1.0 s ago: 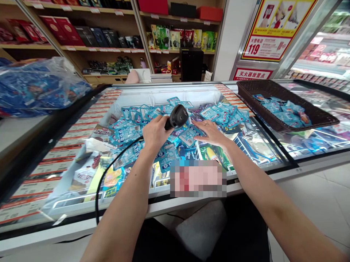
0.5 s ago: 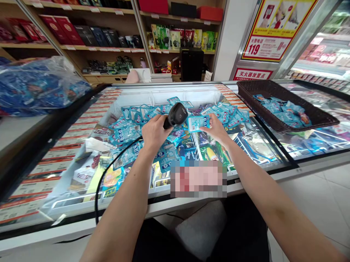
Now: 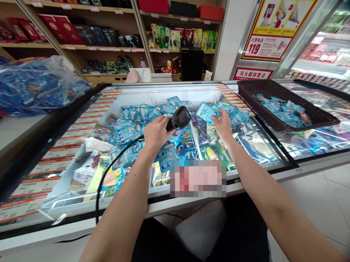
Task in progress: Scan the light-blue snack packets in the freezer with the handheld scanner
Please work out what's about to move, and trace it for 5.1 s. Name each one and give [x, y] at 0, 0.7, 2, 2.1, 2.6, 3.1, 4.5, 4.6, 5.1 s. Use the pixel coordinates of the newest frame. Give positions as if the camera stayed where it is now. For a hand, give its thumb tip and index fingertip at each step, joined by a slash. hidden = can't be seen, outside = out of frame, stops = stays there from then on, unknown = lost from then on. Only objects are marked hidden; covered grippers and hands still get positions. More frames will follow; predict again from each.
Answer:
black handheld barcode scanner: [178, 119] [182, 122] [182, 122] [182, 122] [184, 122] [180, 121] [164, 112] stops
light-blue snack packet: [207, 114] [207, 113] [207, 113] [207, 113] [207, 113] [214, 114] hidden hidden hidden
light-blue snack packet: hidden hidden hidden hidden hidden hidden [180, 102] [180, 102] [173, 100]
left hand: [175, 128]/[172, 121] [177, 130]/[175, 123] [177, 130]/[176, 123] [178, 130]/[176, 123] [179, 131]/[177, 123] [176, 129]/[173, 123] [162, 121]/[158, 115] stops
right hand: [211, 116]/[216, 112] [213, 116]/[217, 112] [213, 115]/[217, 113] [213, 116]/[217, 112] [213, 116]/[217, 112] [223, 114]/[227, 110] [188, 111]/[188, 105] [184, 109]/[183, 103] [173, 108]/[172, 107]

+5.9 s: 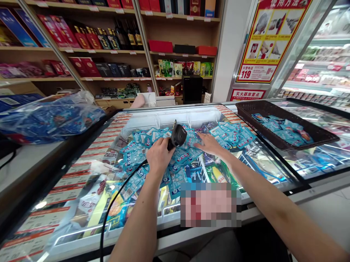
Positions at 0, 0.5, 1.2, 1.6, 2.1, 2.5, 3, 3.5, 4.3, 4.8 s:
black handheld barcode scanner: [177, 138] [178, 137] [184, 141] [186, 142] [188, 142] [190, 144] [191, 144] [187, 143] stops
light-blue snack packet: [194, 141] [206, 131] [213, 132] [212, 132] [213, 132] [213, 132] [213, 132] [218, 132] [222, 130] [224, 132]
left hand: [174, 146]/[171, 140] [175, 147]/[172, 139] [179, 149]/[178, 142] [181, 150]/[179, 143] [182, 149]/[182, 142] [185, 151]/[184, 144] [186, 152]/[185, 145] [182, 152]/[181, 144] stops
right hand: [194, 144]/[196, 133] [207, 132]/[210, 128] [215, 134]/[216, 131] [214, 134]/[216, 131] [214, 135]/[218, 130] [214, 135]/[218, 130] [214, 135]/[218, 130] [223, 135]/[224, 126] [220, 136]/[217, 135] [199, 154]/[202, 146]

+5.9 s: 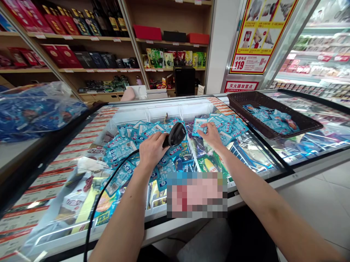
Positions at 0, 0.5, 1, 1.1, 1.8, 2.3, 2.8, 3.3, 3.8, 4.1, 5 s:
black handheld barcode scanner: [174, 136] [176, 138] [177, 139] [177, 139] [178, 140] [178, 139] [175, 137] [166, 130] [164, 129] [164, 129] [167, 131]
light-blue snack packet: [200, 127] [197, 125] [196, 128] [196, 128] [196, 128] [196, 127] [205, 125] [208, 123] [205, 129] [205, 129] hidden
left hand: [169, 143]/[168, 136] [171, 146]/[170, 137] [171, 147]/[171, 138] [172, 147]/[171, 138] [172, 147]/[172, 139] [172, 147]/[172, 138] [170, 145]/[169, 137] [163, 139]/[159, 132] [161, 138]/[157, 132] [162, 138]/[157, 132] [165, 139]/[160, 133]
right hand: [200, 130]/[202, 128] [202, 129]/[203, 120] [204, 128]/[203, 122] [204, 128]/[203, 122] [204, 127]/[203, 121] [205, 127]/[204, 121] [207, 127]/[208, 124] [201, 129]/[198, 126] [186, 137]/[189, 138] [184, 137]/[188, 138] [186, 139]/[193, 131]

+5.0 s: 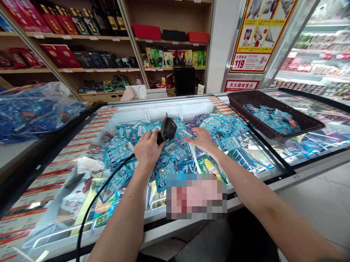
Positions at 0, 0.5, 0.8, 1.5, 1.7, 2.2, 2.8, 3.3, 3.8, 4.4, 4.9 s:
black handheld barcode scanner: [166, 131] [167, 131] [172, 135] [177, 139] [177, 139] [178, 140] [178, 140] [173, 135] [171, 134] [168, 131] [168, 132]
light-blue snack packet: [185, 135] [197, 125] [198, 126] [198, 127] [198, 127] [198, 127] [198, 127] [204, 125] stops
light-blue snack packet: [176, 151] [176, 151] [176, 151] [176, 151] [176, 151] [176, 151] [176, 151] [176, 151] [176, 151] [177, 153] [186, 142]
left hand: [164, 140]/[159, 134] [164, 140]/[160, 133] [168, 143]/[166, 136] [171, 147]/[171, 139] [172, 148]/[171, 139] [172, 148]/[172, 139] [172, 149]/[172, 140] [168, 144]/[166, 136] [167, 143]/[164, 136] [164, 141]/[160, 134] [165, 141]/[161, 133]
right hand: [185, 139]/[192, 131] [199, 127]/[204, 119] [205, 126]/[201, 124] [202, 126]/[203, 121] [203, 126]/[204, 121] [203, 126]/[205, 120] [203, 127]/[205, 121] [208, 126]/[208, 122] [201, 130]/[202, 126] [181, 153]/[187, 147] [189, 151]/[190, 137]

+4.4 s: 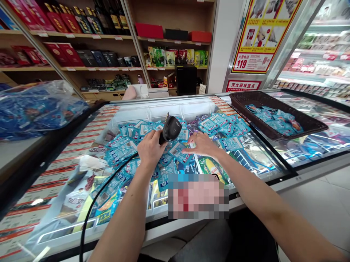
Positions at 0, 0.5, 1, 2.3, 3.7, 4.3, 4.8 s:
black handheld barcode scanner: [170, 130] [171, 131] [178, 137] [179, 139] [177, 135] [170, 130] [169, 129]
light-blue snack packet: [180, 152] [189, 141] [199, 125] [199, 125] [205, 125] [209, 123] [207, 122]
left hand: [166, 141]/[163, 134] [167, 140]/[163, 133] [172, 145]/[171, 138] [174, 147]/[172, 139] [172, 144]/[170, 136] [167, 140]/[163, 133] [166, 139]/[162, 132]
right hand: [184, 153]/[188, 146] [191, 151]/[191, 137] [203, 129]/[204, 122] [203, 129]/[204, 122] [208, 126]/[208, 121] [212, 129]/[215, 123] [191, 140]/[186, 132]

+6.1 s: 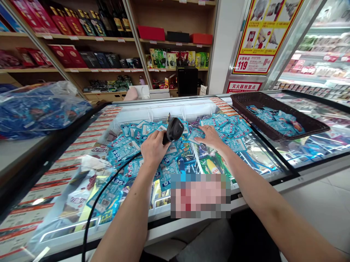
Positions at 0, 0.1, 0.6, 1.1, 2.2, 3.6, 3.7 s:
black handheld barcode scanner: [173, 131] [173, 131] [178, 135] [180, 137] [181, 138] [173, 131] [173, 131]
light-blue snack packet: [196, 134] [198, 133] [203, 123] [201, 123] [201, 124] [212, 127] [213, 127]
left hand: [169, 141]/[166, 134] [169, 141]/[166, 134] [173, 143]/[171, 136] [175, 146]/[173, 138] [175, 147]/[174, 138] [170, 140]/[166, 134] [169, 140]/[165, 133]
right hand: [195, 139]/[198, 127] [195, 139]/[201, 126] [207, 125]/[209, 125] [207, 127]/[208, 123] [207, 127]/[207, 124] [208, 131]/[208, 128] [210, 131]/[210, 128]

